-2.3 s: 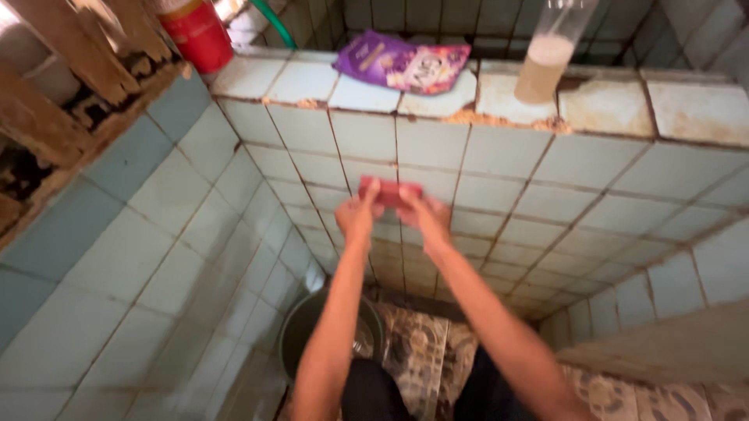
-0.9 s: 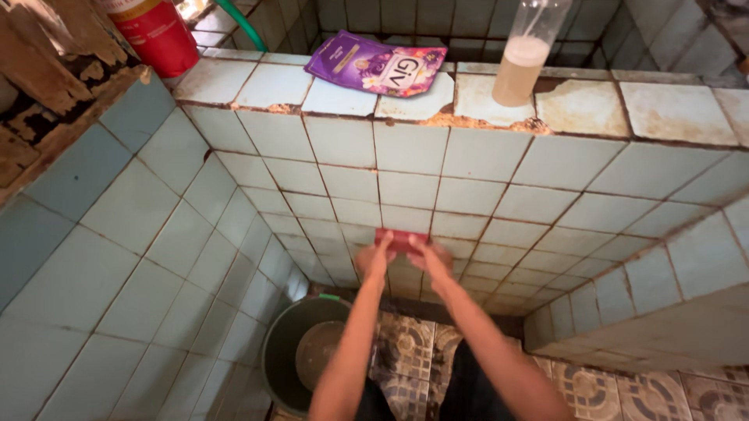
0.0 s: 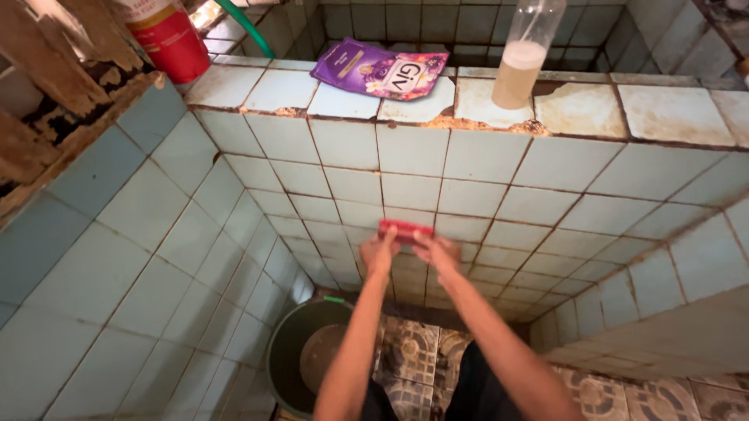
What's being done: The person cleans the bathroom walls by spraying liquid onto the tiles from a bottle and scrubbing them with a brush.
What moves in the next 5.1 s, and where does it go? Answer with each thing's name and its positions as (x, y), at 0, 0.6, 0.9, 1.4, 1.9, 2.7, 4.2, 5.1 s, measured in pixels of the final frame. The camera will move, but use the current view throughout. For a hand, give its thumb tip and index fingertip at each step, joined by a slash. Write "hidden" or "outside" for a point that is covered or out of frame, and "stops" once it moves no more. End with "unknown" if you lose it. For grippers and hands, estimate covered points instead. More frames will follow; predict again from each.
red scrub brush: (405, 232) (394, 247) (365, 182) (369, 239) (370, 247) (368, 240) (402, 238) (454, 212)
left hand: (393, 228)/(391, 235) (382, 241)/(381, 254) (349, 178)/(347, 184) (356, 234)/(357, 242) (356, 239)/(357, 249) (355, 236)/(355, 242) (389, 233)/(380, 241) (434, 204)/(422, 215)
right hand: (418, 234)/(421, 240) (405, 245)/(408, 250) (380, 185)/(382, 188) (378, 241)/(382, 244) (379, 247)/(383, 248) (378, 241)/(384, 245) (415, 241)/(417, 243) (473, 219)/(488, 210)

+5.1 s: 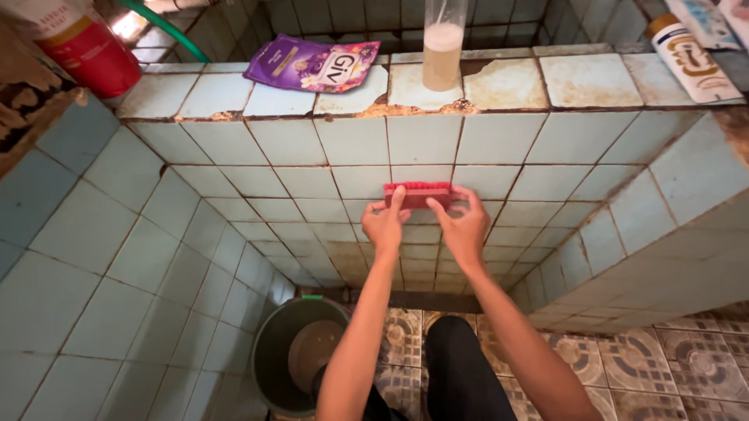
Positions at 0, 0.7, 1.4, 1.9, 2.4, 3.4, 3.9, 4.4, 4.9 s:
red scrub brush: (418, 195) (370, 211) (458, 214) (366, 211) (474, 212) (400, 146) (423, 220) (422, 236) (447, 159)
left hand: (398, 189)/(389, 202) (359, 218)/(341, 204) (446, 223)/(430, 208) (354, 216)/(336, 202) (461, 217)/(445, 206) (383, 156)/(362, 143) (409, 229)/(398, 221) (408, 244)/(399, 238) (429, 169)/(415, 153)
right hand: (435, 200)/(449, 190) (386, 216)/(400, 208) (481, 221)/(493, 215) (384, 217)/(396, 212) (496, 221)/(507, 216) (430, 150)/(447, 144) (446, 229)/(455, 223) (440, 243)/(448, 237) (476, 164)/(485, 159)

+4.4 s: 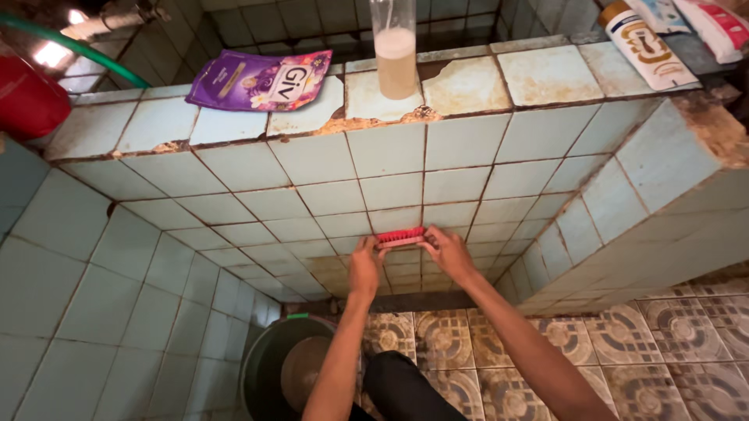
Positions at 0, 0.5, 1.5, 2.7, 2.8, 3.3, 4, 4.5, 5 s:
red scrub brush: (400, 239) (412, 164) (452, 248) (520, 66) (523, 64) (525, 57) (551, 47) (496, 264) (503, 280)
clear spray bottle with black nozzle: (394, 43) (394, 43) (394, 43) (394, 43) (394, 43) (388, 35) (372, 276) (396, 260) (405, 249)
left hand: (387, 249)/(377, 243) (395, 176)/(379, 161) (440, 258)/(429, 251) (442, 225)/(435, 208) (435, 186)/(416, 165) (422, 34)/(375, 11) (387, 267)/(359, 257) (406, 255)/(382, 223) (416, 247)/(394, 216)
right hand: (419, 244)/(426, 237) (443, 165)/(451, 160) (466, 272)/(480, 235) (519, 80)/(529, 53) (522, 77)/(532, 50) (528, 71)/(533, 40) (558, 61)/(570, 30) (516, 268)/(510, 258) (520, 284)/(514, 278)

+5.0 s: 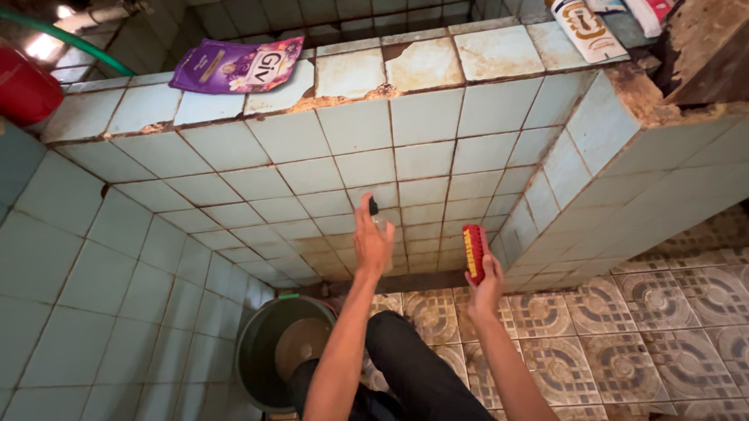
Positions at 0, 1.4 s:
red scrub brush: (474, 254) (487, 271)
clear spray bottle with black nozzle: (378, 225) (450, 216)
left hand: (388, 221)/(366, 193) (463, 214)/(456, 184)
right hand: (489, 256)/(484, 252) (503, 275)/(497, 272)

